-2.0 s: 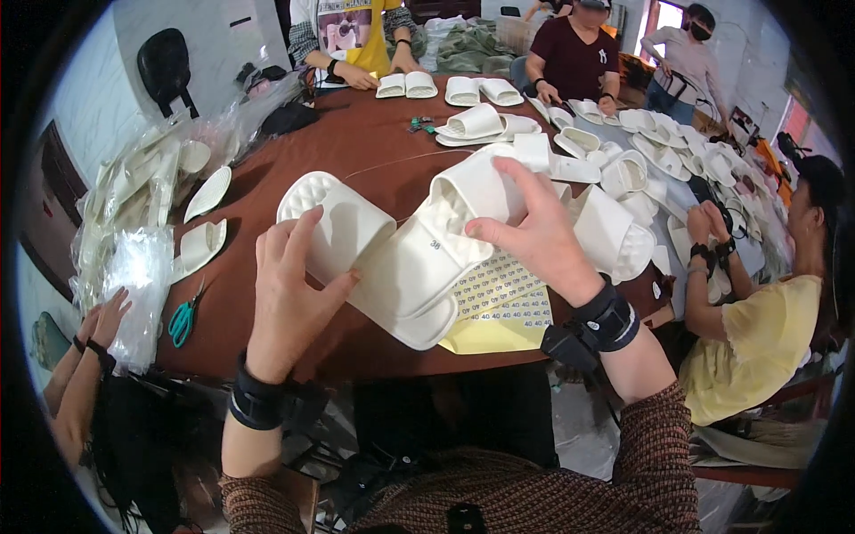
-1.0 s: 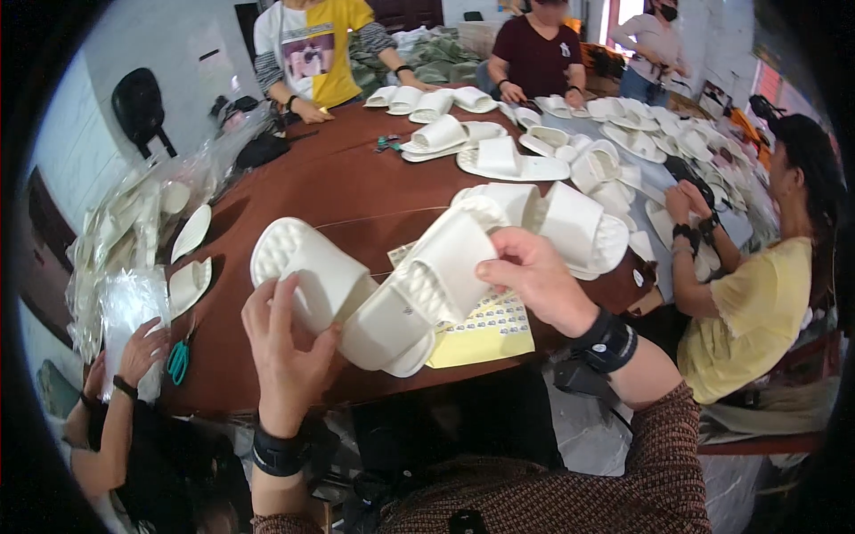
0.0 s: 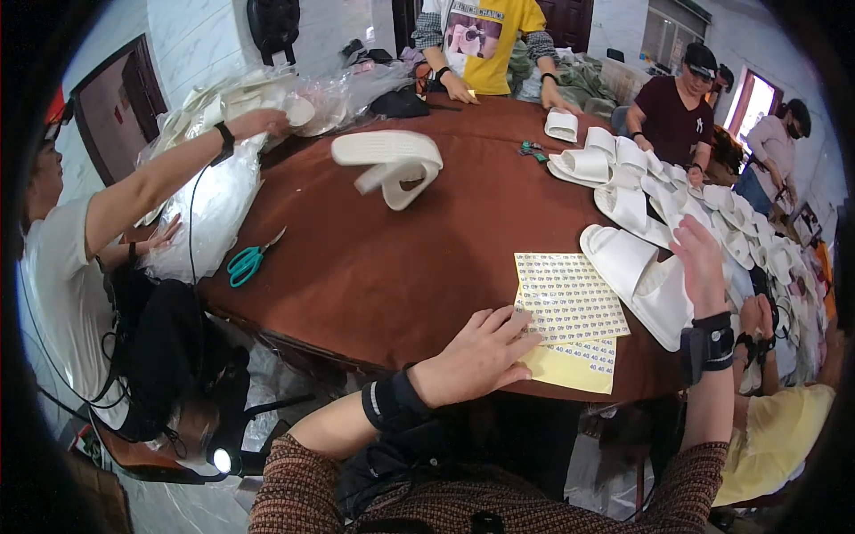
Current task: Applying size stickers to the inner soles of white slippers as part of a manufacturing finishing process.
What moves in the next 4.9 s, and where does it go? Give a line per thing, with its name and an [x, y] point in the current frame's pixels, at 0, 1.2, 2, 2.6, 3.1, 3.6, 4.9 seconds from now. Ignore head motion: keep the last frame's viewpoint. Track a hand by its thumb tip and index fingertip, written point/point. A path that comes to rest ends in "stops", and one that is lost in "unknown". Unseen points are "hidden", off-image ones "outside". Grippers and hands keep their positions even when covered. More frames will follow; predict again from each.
white slipper: [405, 180] [466, 182] [406, 256] [420, 308] [421, 309] [422, 312] [442, 268]
white slipper: [385, 148] [385, 148] [385, 148] [385, 148] [385, 148] [421, 197] [497, 298]
left hand: [521, 374]/[540, 334] [454, 189]/[448, 178] [378, 236]/[401, 233] [361, 321]/[371, 326] [366, 333]/[359, 293] [369, 334]/[364, 298] [400, 313]/[390, 281]
right hand: [684, 232]/[681, 220] [589, 348]/[590, 315] [585, 350]/[587, 317] [588, 326]/[586, 295] [525, 231]/[516, 187] [491, 200]/[475, 185] [558, 242]/[549, 254]

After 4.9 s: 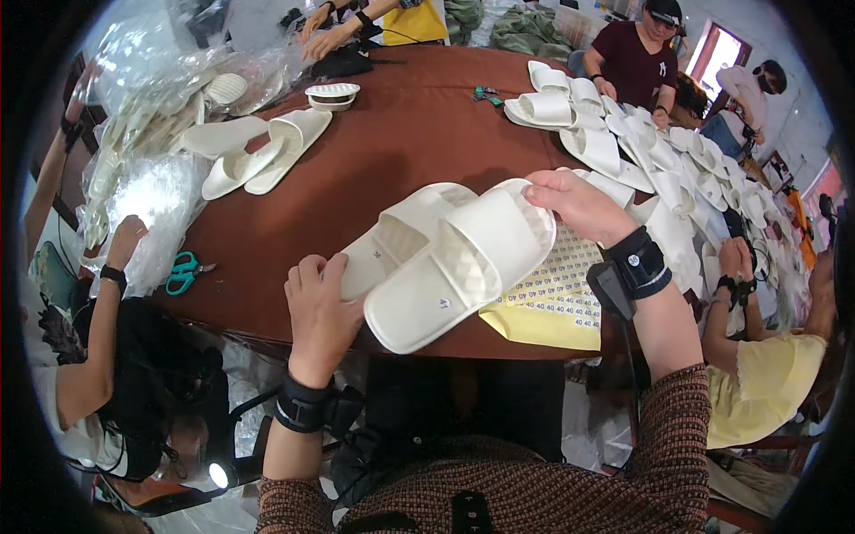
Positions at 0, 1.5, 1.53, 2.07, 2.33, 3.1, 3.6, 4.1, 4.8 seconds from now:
white slipper: [464, 264] [476, 256] [477, 257] [479, 251] stops
small round size sticker: [444, 303] [444, 303] [444, 303] [489, 290] stops
left hand: [359, 290]/[343, 257] [464, 365]/[453, 311] [468, 364]/[456, 309] [474, 357]/[458, 300] stops
right hand: [525, 192]/[515, 206] [517, 258]/[514, 246] [512, 273]/[510, 261] [499, 289]/[495, 270] stops

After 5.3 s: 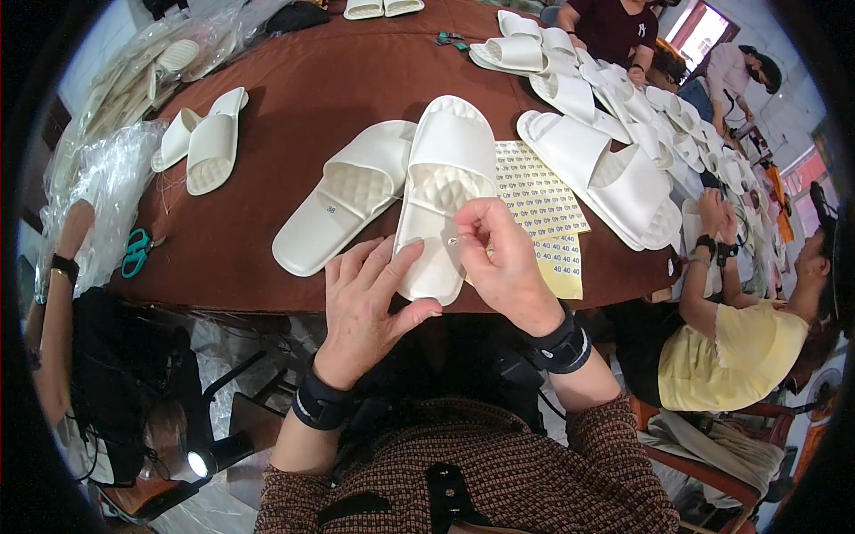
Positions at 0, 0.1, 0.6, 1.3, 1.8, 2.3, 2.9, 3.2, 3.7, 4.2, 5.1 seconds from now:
white slipper: [444, 194] [444, 193] [445, 181] [445, 182] [447, 176] [444, 182] [443, 178] [443, 179] [446, 179] [443, 184] [438, 197]
small round size sticker: [453, 240] [445, 241] [424, 227] [427, 225] [427, 223] hidden hidden hidden hidden [420, 224] hidden
left hand: [442, 310]/[415, 243] [441, 309]/[416, 244] [442, 308]/[415, 247] [444, 308]/[415, 246] [438, 300]/[417, 240] [426, 304]/[403, 248] [421, 303]/[399, 245] [421, 301]/[399, 243] [424, 300]/[405, 244] [425, 301]/[407, 243] [333, 254]/[316, 193]
right hand: [460, 236]/[460, 217] [455, 234]/[453, 215] [436, 222]/[433, 208] [432, 217]/[432, 199] [433, 210]/[432, 195] [417, 217]/[421, 201] [416, 214]/[420, 196] [416, 212]/[420, 195] [425, 208]/[424, 194] [435, 207]/[435, 192] [482, 184]/[483, 147]

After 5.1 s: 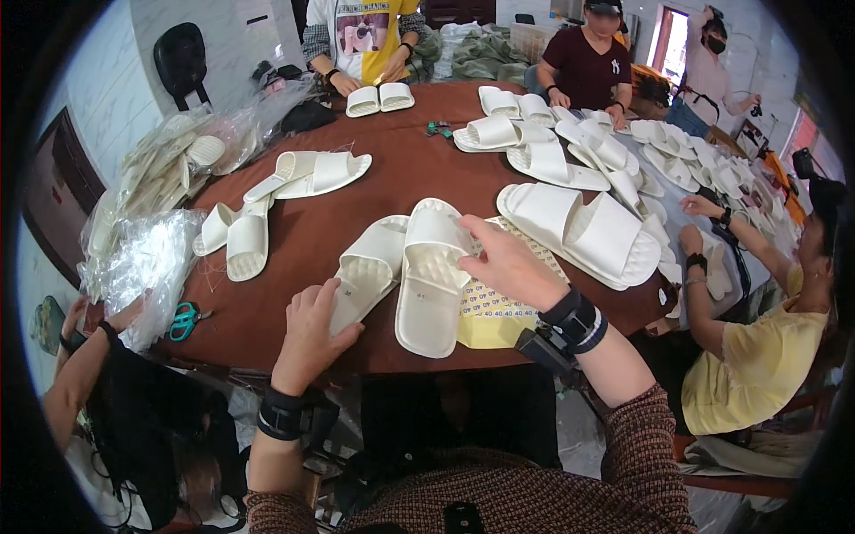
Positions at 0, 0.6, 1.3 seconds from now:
white slipper: [365, 271] [360, 241] [343, 195]
white slipper: [433, 275] [453, 247] [431, 236]
left hand: [353, 328]/[335, 279] [339, 310]/[316, 264] [300, 268]/[341, 244]
right hand: [467, 259]/[465, 227] [480, 235]/[470, 200] [459, 278]/[440, 265]

